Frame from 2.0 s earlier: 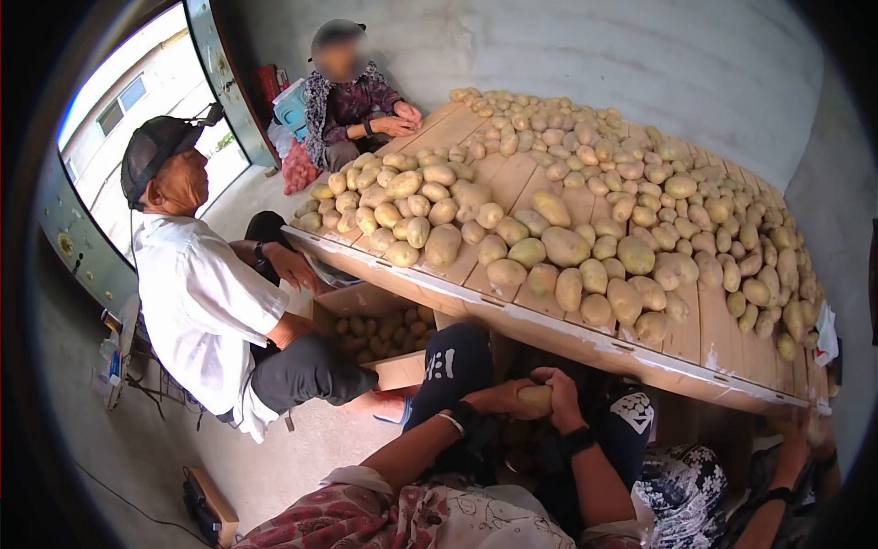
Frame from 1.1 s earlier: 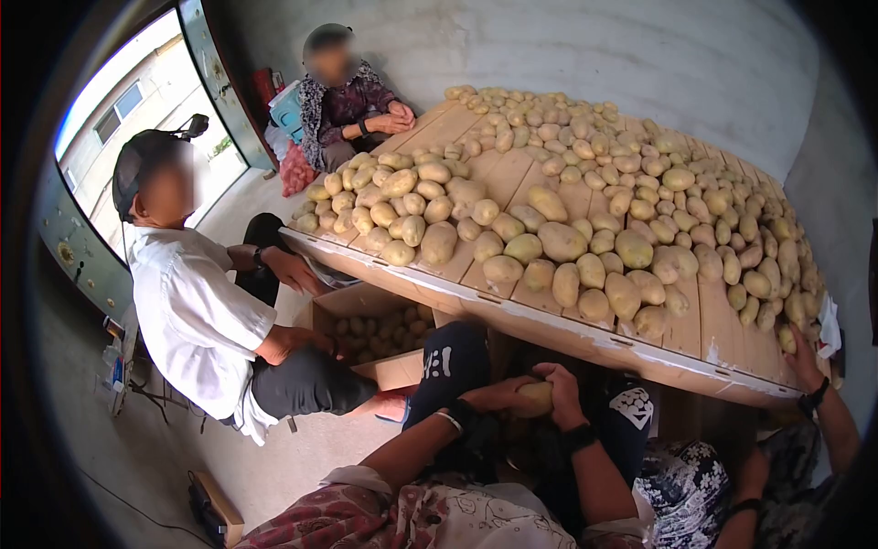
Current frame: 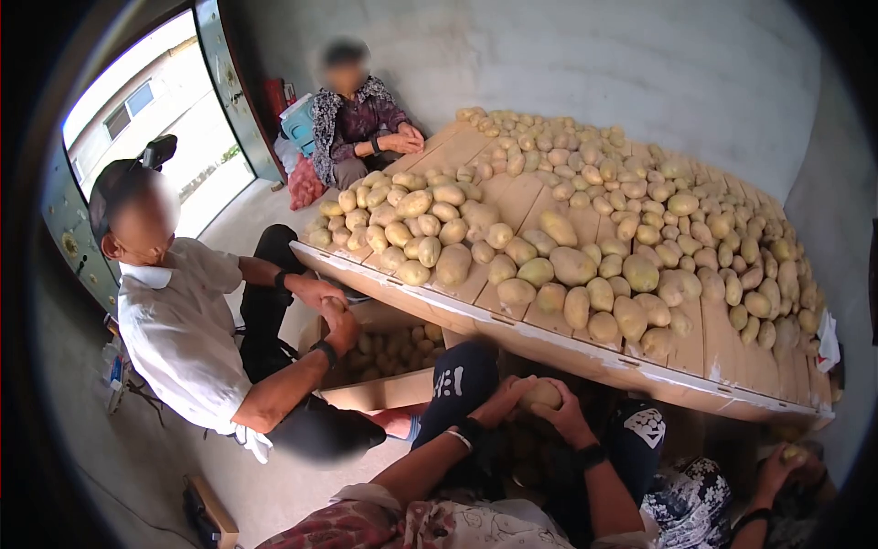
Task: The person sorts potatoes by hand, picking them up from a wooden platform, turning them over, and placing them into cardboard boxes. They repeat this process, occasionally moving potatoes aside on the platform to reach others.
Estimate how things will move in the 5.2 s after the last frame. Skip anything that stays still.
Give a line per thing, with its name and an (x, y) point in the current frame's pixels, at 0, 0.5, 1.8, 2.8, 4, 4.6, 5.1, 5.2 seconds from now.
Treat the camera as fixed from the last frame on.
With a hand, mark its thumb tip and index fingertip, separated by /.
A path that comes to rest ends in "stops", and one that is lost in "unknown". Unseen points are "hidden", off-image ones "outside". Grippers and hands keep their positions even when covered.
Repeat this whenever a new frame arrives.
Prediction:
large pale oval potato: (540, 395) (539, 404) (540, 403) (695, 358) stops
left hand: (533, 380)/(534, 392) (539, 388)/(534, 406) (538, 384)/(532, 409) (539, 390)/(540, 396) (521, 381)/(524, 381) (517, 384)/(522, 382) (517, 395)/(520, 394) (517, 396)/(520, 395)
right hand: (535, 406)/(544, 381) (527, 412)/(534, 391) (526, 408)/(536, 389) (704, 358)/(715, 347) (646, 354)/(637, 346) (517, 445)/(518, 441) (508, 445)/(514, 442) (505, 439)/(510, 440)

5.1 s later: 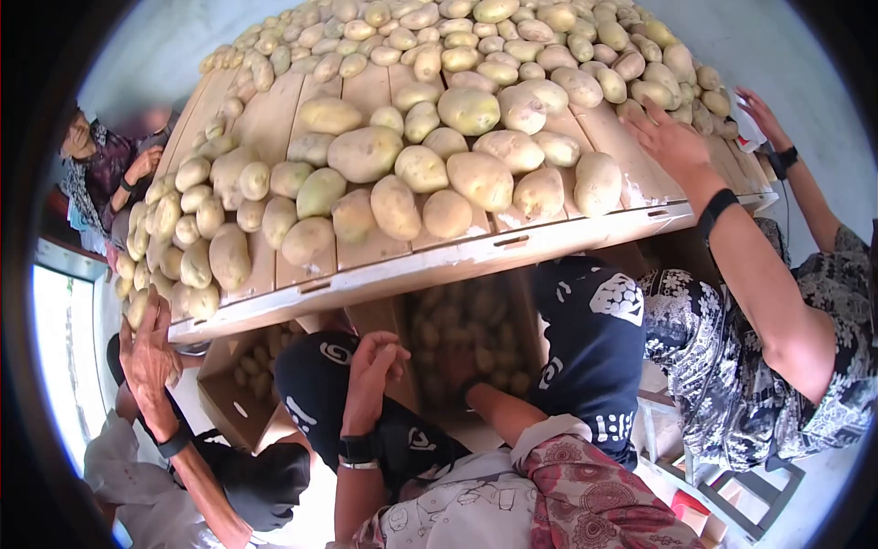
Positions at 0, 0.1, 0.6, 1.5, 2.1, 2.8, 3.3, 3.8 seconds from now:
large smooth tan potato: hidden hidden hidden (440, 334) (411, 332) (413, 338) (407, 325) (363, 329)
left hand: (392, 346)/(396, 340) (393, 347)/(397, 340) (399, 348)/(404, 340) (408, 358)/(409, 336) (399, 326)/(406, 304) (377, 316)/(427, 320) (388, 320)/(410, 313) (323, 326)/(356, 311)
right hand: (440, 364)/(443, 354) (432, 360)/(437, 355) (429, 370)/(429, 359) (434, 329)/(423, 322) (419, 303)/(404, 329) (409, 304)/(391, 319) (427, 281)/(402, 306) (449, 396)/(452, 380)

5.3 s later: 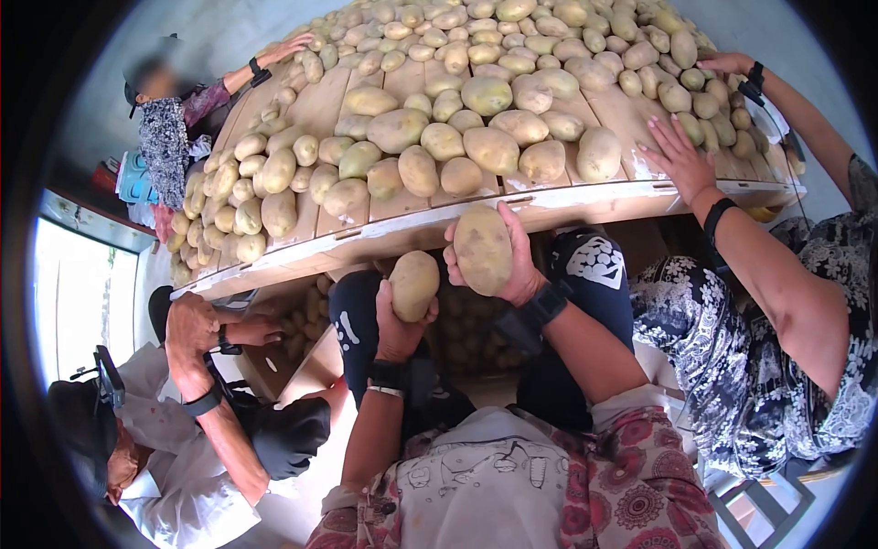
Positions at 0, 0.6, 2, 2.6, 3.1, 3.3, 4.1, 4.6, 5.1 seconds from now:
large smooth tan potato: (414, 284) (421, 288) (390, 288) (446, 271) (440, 287) (438, 289) (407, 297) (416, 299) (444, 271)
large speckled oblong potato: (483, 248) (474, 248) (448, 106) stops
left hand: (382, 279)/(422, 271) (413, 293)/(428, 267) (360, 283)/(401, 277) (428, 287)/(428, 263) (428, 298)/(437, 274) (428, 299)/(431, 269) (405, 299)/(407, 264) (428, 301)/(425, 266) (369, 222)/(371, 212)
right hand: (506, 198)/(449, 231) (488, 201)/(439, 228) (368, 211)/(366, 184) (455, 231)/(430, 253) (444, 242)/(414, 270) (444, 244)/(416, 267) (412, 275)/(396, 279) (416, 300)/(404, 291) (452, 264)/(435, 252)

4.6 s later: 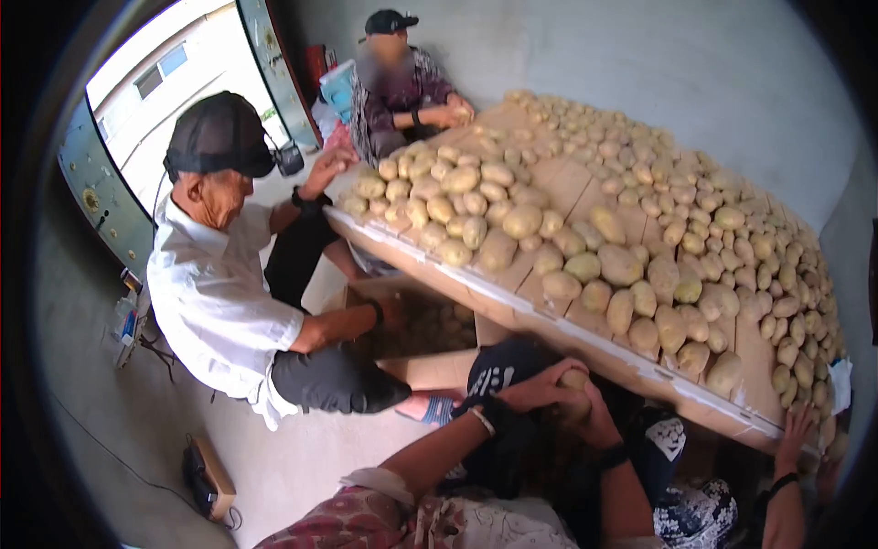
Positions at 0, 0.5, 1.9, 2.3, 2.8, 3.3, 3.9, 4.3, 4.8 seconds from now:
large smooth tan potato: (573, 391) (600, 386) hidden hidden hidden hidden hidden hidden hidden
left hand: (580, 398)/(590, 374) (593, 323)/(597, 317) (552, 260)/(555, 260) (543, 259)/(549, 256) (537, 266)/(536, 267) (534, 262)/(539, 261) (570, 283)/(576, 278) (551, 322)/(557, 318) (591, 395)/(585, 378)
right hand: (584, 393)/(568, 381) (616, 386)/(597, 369) (727, 329)/(746, 318) (674, 313)/(666, 313) (603, 424)/(603, 415) (595, 437)/(598, 421) (550, 360)/(527, 365) (556, 404)/(554, 390) (601, 375)/(578, 374)

